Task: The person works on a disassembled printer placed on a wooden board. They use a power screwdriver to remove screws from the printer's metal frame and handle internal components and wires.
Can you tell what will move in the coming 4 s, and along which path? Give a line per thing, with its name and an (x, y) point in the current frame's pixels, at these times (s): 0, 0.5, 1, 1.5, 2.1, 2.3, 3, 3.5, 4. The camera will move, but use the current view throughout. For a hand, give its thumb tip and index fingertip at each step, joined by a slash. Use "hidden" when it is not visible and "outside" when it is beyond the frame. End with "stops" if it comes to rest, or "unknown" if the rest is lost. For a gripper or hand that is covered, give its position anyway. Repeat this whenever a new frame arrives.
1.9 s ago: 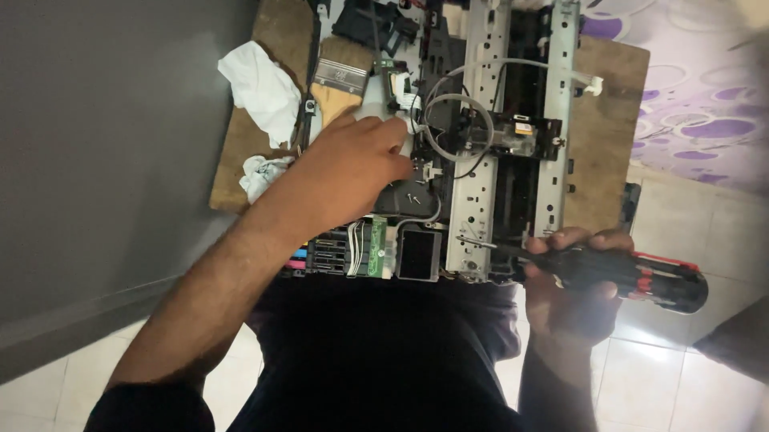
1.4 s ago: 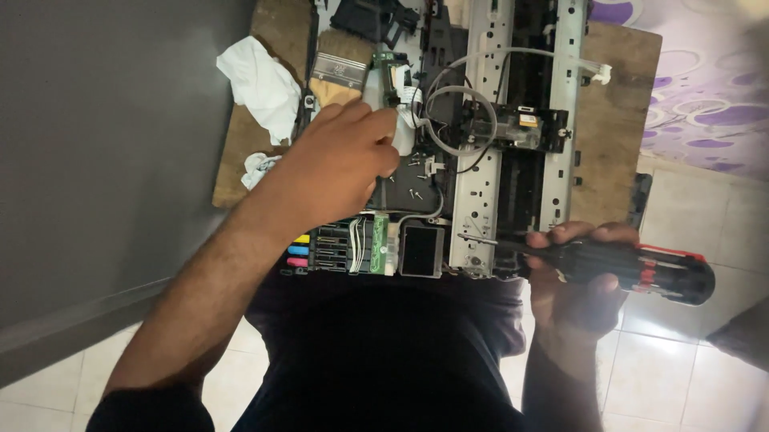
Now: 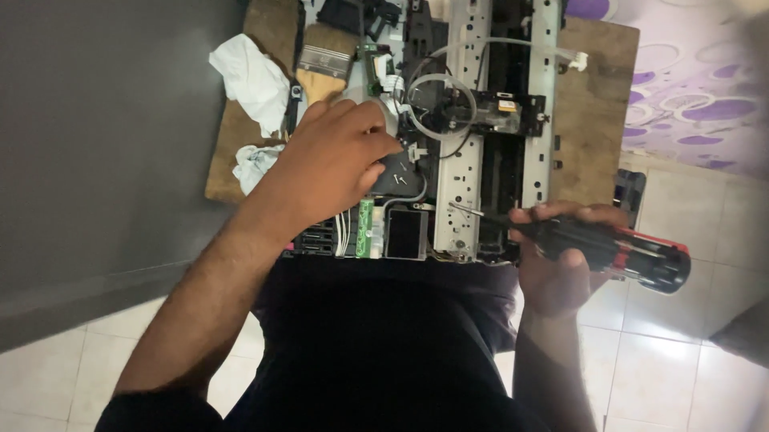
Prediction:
black and red screwdriver: (591, 244) (585, 239) (586, 241) (595, 247) (598, 248) (605, 248) (664, 297) (656, 290) (639, 286)
left hand: (377, 174)/(394, 152) (383, 206)/(395, 182) (399, 216)/(415, 178) (453, 243)/(496, 188) (464, 260)/(493, 184) (465, 251)/(496, 194) (464, 220)/(496, 207) (459, 253)/(481, 191) (367, 172)/(378, 145)
right hand: (571, 256)/(582, 217) (568, 246)/(579, 210) (563, 246)/(578, 211) (573, 250)/(592, 216) (578, 251)/(593, 220) (589, 254)/(598, 220) (641, 302)/(657, 266) (638, 295)/(652, 263) (626, 297)/(643, 261)

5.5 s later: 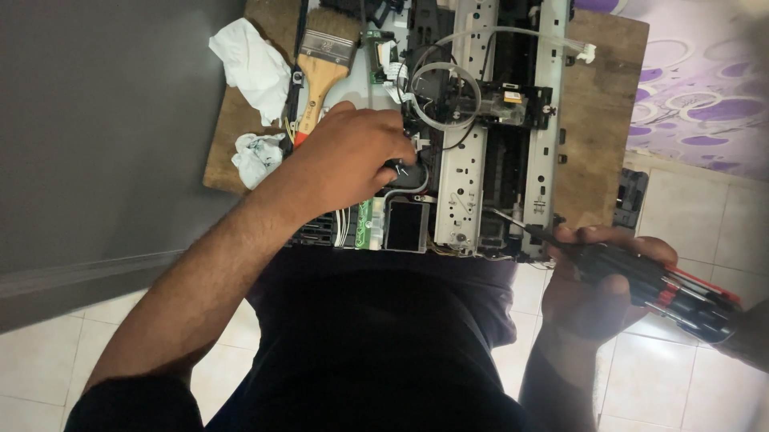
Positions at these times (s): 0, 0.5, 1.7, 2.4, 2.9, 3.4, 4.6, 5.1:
black and red screwdriver: (632, 276) (633, 275) (635, 278) (670, 287) (618, 265) (600, 264) (573, 261) (566, 249)
small silver screw: hidden hidden hidden (476, 200) (467, 206) (463, 209) (467, 214) hidden
left hand: (391, 181)/(411, 166) (391, 177)/(402, 176) (396, 170)/(384, 171) (465, 212)/(476, 204) (465, 213)/(477, 189) (464, 216)/(475, 200) (456, 220)/(480, 187) (454, 225)/(483, 193)
right hand: (615, 283)/(636, 251) (617, 282)/(635, 251) (617, 282)/(637, 251) (634, 296)/(664, 252) (564, 265)/(636, 213) (561, 262)/(651, 217) (521, 257)/(590, 208) (505, 234)/(555, 195)

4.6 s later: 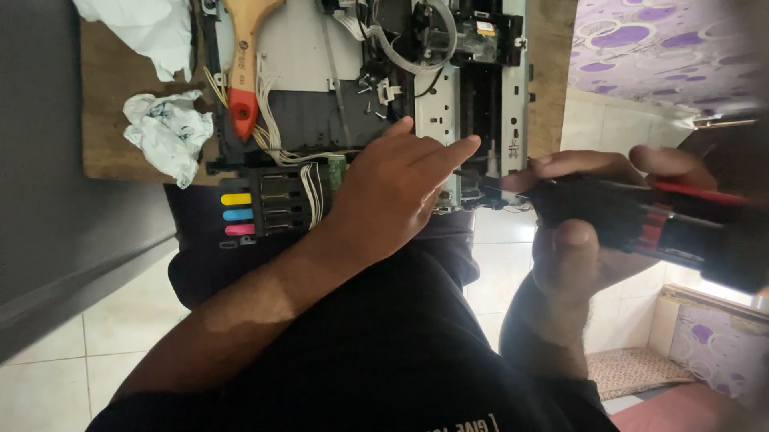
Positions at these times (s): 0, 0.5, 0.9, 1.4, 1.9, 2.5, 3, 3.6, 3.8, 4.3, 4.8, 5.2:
black and red screwdriver: (631, 220) (623, 208) (627, 197) (599, 180) (583, 171) (578, 172) (585, 165) (574, 172) (589, 165) (585, 158) (574, 173) (569, 168)
left hand: (441, 179)/(473, 141) (438, 184)/(476, 147) (433, 181)/(474, 121) (461, 223)/(484, 119) (451, 218)/(489, 113) (451, 213)/(494, 115) (448, 190)/(498, 129) (452, 197)/(484, 121) (454, 195)/(482, 120) (449, 201)/(478, 115) stops
right hand: (569, 222)/(641, 159) (549, 199)/(601, 149) (555, 183)/(618, 139) (535, 172)/(584, 127) (517, 170)/(564, 128) (529, 187)/(598, 123) (522, 187)/(723, 97) (562, 193)/(617, 95) (532, 189)/(672, 74) (543, 174)/(644, 66) (534, 190)/(629, 100) (533, 196)/(619, 97)

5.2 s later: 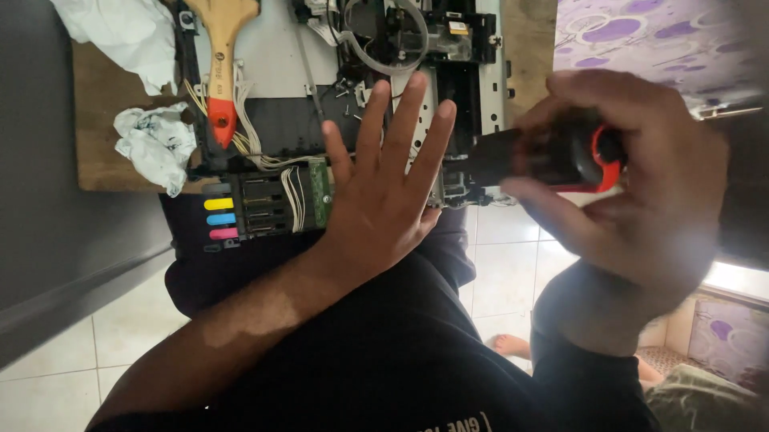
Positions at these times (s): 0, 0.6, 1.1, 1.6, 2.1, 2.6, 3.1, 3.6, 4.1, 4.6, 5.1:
right hand: (502, 186)/(571, 83) (510, 174)/(575, 77) (510, 181)/(545, 122) (493, 179)/(568, 82) (481, 186)/(592, 56) (501, 163)/(579, 70) (492, 169)/(553, 99) (474, 171)/(547, 84) (463, 182)/(559, 73) (494, 166)/(547, 108) (510, 156)/(563, 96)

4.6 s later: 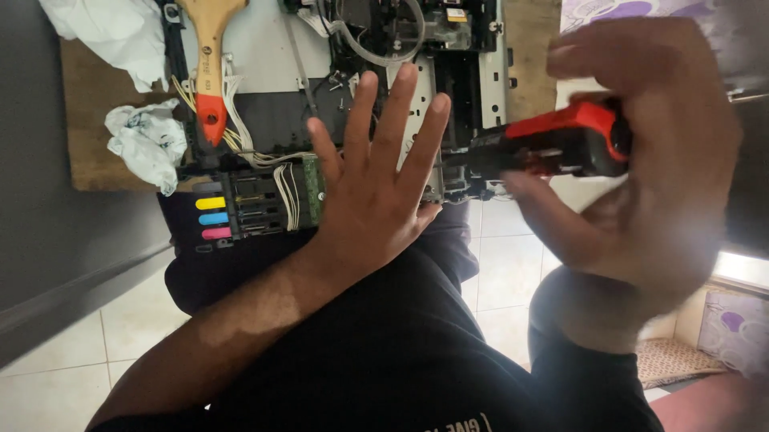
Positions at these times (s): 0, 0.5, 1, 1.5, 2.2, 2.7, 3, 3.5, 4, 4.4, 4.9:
black and red screwdriver: (535, 144) (537, 134) (531, 154) (536, 144) (537, 137) (538, 127) (541, 145) (543, 141) (546, 136) (526, 149) (534, 141)
right hand: (490, 160)/(546, 96) (507, 148)/(564, 83) (497, 178)/(531, 131) (485, 187)/(533, 121) (486, 158)/(564, 71) (489, 161)/(576, 67) (487, 164)/(562, 98) (487, 174)/(569, 91) (485, 142)/(569, 85) (499, 180)/(533, 108) (505, 158)/(553, 94)

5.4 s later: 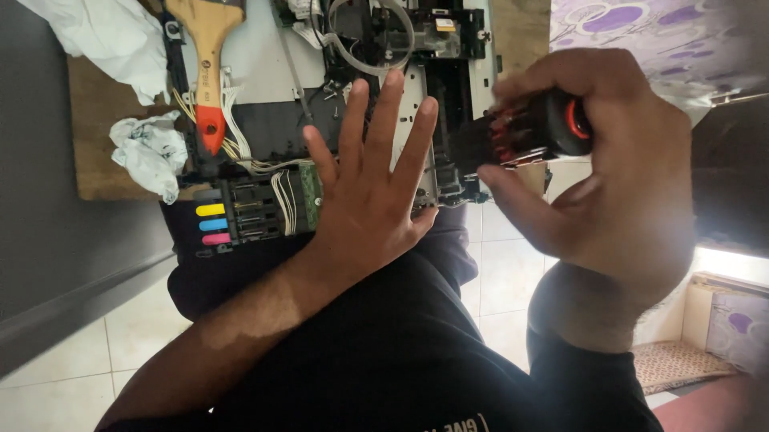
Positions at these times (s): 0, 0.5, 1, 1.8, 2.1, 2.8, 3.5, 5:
black and red screwdriver: (507, 136) (513, 135) (514, 130) (517, 128) (514, 135) (684, 214) (667, 231) (679, 244)
left hand: (433, 203)/(429, 107) (438, 203)/(429, 104) (434, 207)/(429, 104) (436, 204)/(428, 105) (437, 203)/(426, 103) (435, 229)/(398, 118) (410, 214)/(388, 117) (471, 178)/(550, 105)
right hand: (467, 161)/(524, 90) (469, 153)/(542, 93) (468, 148)/(549, 84) (468, 141)/(558, 77) (471, 146)/(552, 86) (711, 202)/(711, 176) (745, 209)/(685, 198) (678, 267)/(693, 216)

